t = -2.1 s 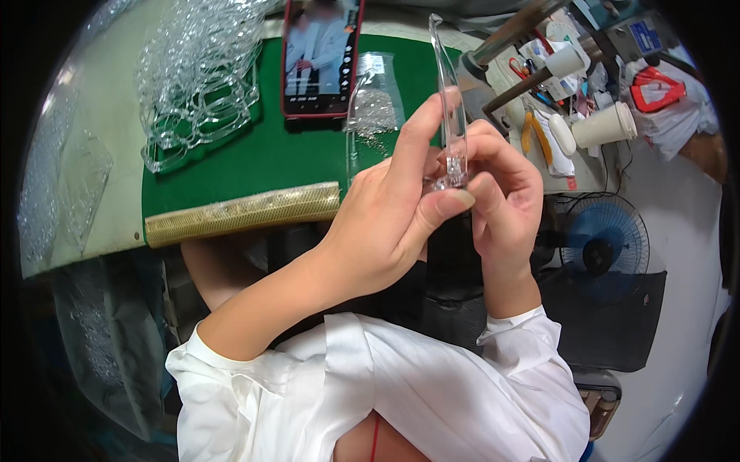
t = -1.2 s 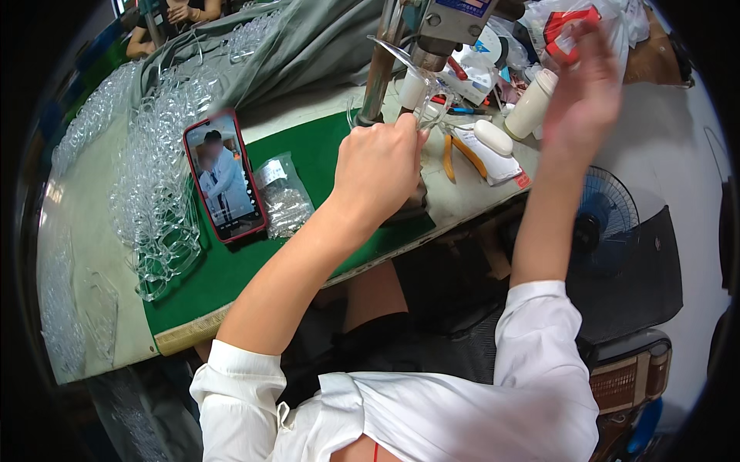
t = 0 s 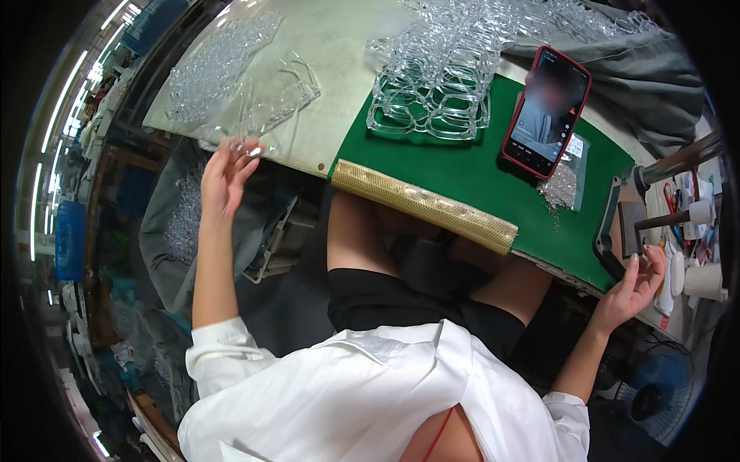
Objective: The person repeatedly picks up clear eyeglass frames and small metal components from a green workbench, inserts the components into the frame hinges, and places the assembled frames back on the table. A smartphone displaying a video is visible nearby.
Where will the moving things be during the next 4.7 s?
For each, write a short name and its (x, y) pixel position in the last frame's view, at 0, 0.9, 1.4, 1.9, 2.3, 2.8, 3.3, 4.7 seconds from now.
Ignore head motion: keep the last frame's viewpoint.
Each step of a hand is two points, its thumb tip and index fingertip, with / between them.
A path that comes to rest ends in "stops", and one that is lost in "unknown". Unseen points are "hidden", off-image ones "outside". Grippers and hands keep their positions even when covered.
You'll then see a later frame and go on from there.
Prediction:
clear eyeglass frame: (249, 129) (324, 90) stops
clear eyeglass frame: (425, 120) (452, 86) (398, 200) (456, 231) (558, 279) (575, 285) stops
tiny metal hinge pin: hidden hidden hidden (553, 231) (569, 250) (599, 290) (601, 287) (604, 285)
left hand: (225, 142)/(244, 143) (423, 46)/(419, 42) (335, 188)/(412, 146) (446, 251)/(453, 135) (547, 331)/(585, 220) (563, 314)/(600, 236) (564, 309)/(600, 239) (567, 310)/(601, 242)
right hand: (635, 260)/(647, 250) (560, 252)/(568, 231) (559, 232)/(566, 227) (556, 236)/(564, 235) (608, 270)/(610, 267) (593, 289)/(608, 277) (597, 286)/(609, 276) (611, 294)/(608, 270)

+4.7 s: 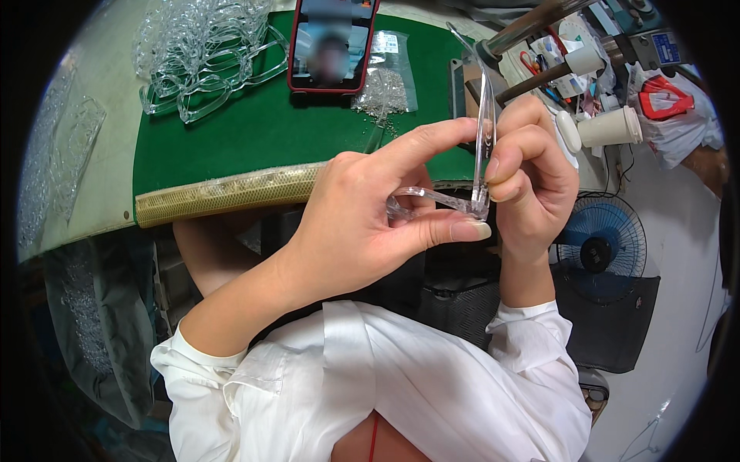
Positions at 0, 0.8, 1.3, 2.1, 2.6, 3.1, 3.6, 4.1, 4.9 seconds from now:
clear eyeglass frame: (451, 194) (533, 100) (562, 69) (481, 81) (124, 253) (200, 218) (218, 205) (234, 202) (248, 205)
left hand: (452, 232)/(458, 132) (513, 130)/(520, 109) (549, 89)/(550, 84) (484, 115)/(531, 22) (57, 238)/(76, 177) (194, 247)/(182, 94) (236, 228)/(199, 92) (241, 229)/(209, 94) (258, 227)/(226, 99)
right hand: (503, 195)/(484, 164) (557, 107)/(547, 86) (662, 111)/(660, 97) (568, 107)/(569, 88) (410, 155)/(405, 142) (412, 145)/(410, 139) (388, 160)/(389, 142) (417, 152)/(416, 141) (404, 147)/(411, 142)

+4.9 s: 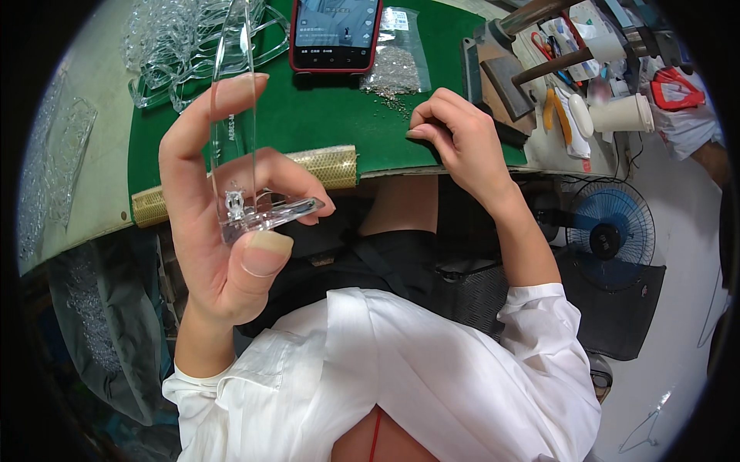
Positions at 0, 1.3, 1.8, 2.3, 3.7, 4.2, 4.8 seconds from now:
clear eyeglass frame: (252, 206) (483, 192) (483, 189) (486, 190) (495, 185) (498, 184) (493, 163)
tiny metal hinge pin: (409, 131) (507, 181) (509, 176) (511, 171) (521, 172) (526, 172) hidden
left hand: (267, 242)/(222, 84) (510, 232)/(484, 106) (507, 226)/(488, 111) (506, 225)/(487, 113) (536, 227)/(493, 114) (535, 225)/(495, 108) (533, 198)/(501, 95)
right hand: (417, 130)/(424, 124) (495, 186)/(512, 155) (499, 184)/(516, 154) (502, 179)/(517, 148) (508, 178)/(519, 143) (514, 184)/(526, 148) (513, 167)/(528, 128)

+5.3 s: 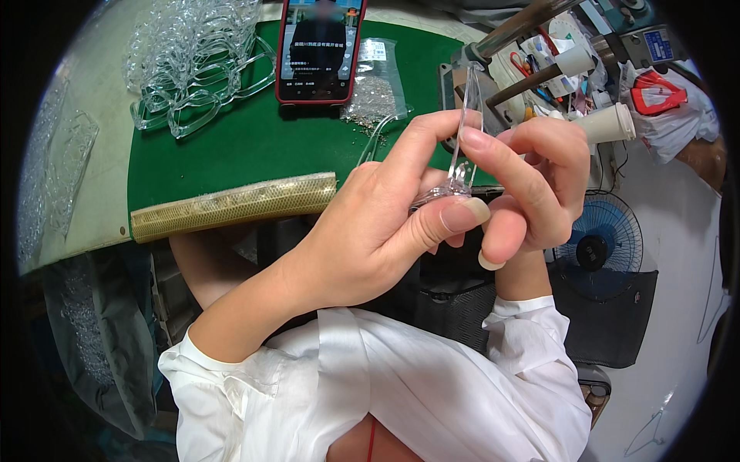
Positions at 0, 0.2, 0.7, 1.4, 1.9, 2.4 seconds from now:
clear eyeglass frame: (453, 185) (451, 185) (388, 205) (59, 291) (67, 277) (307, 227)
left hand: (481, 208)/(467, 119) (479, 208)/(464, 121) (405, 255)/(379, 106) unknown
right hand: (474, 270)/(469, 140) (471, 273)/(468, 144) (513, 130)/(468, 88) (182, 160)/(187, 151) (186, 167)/(196, 155) (348, 227)/(373, 172)

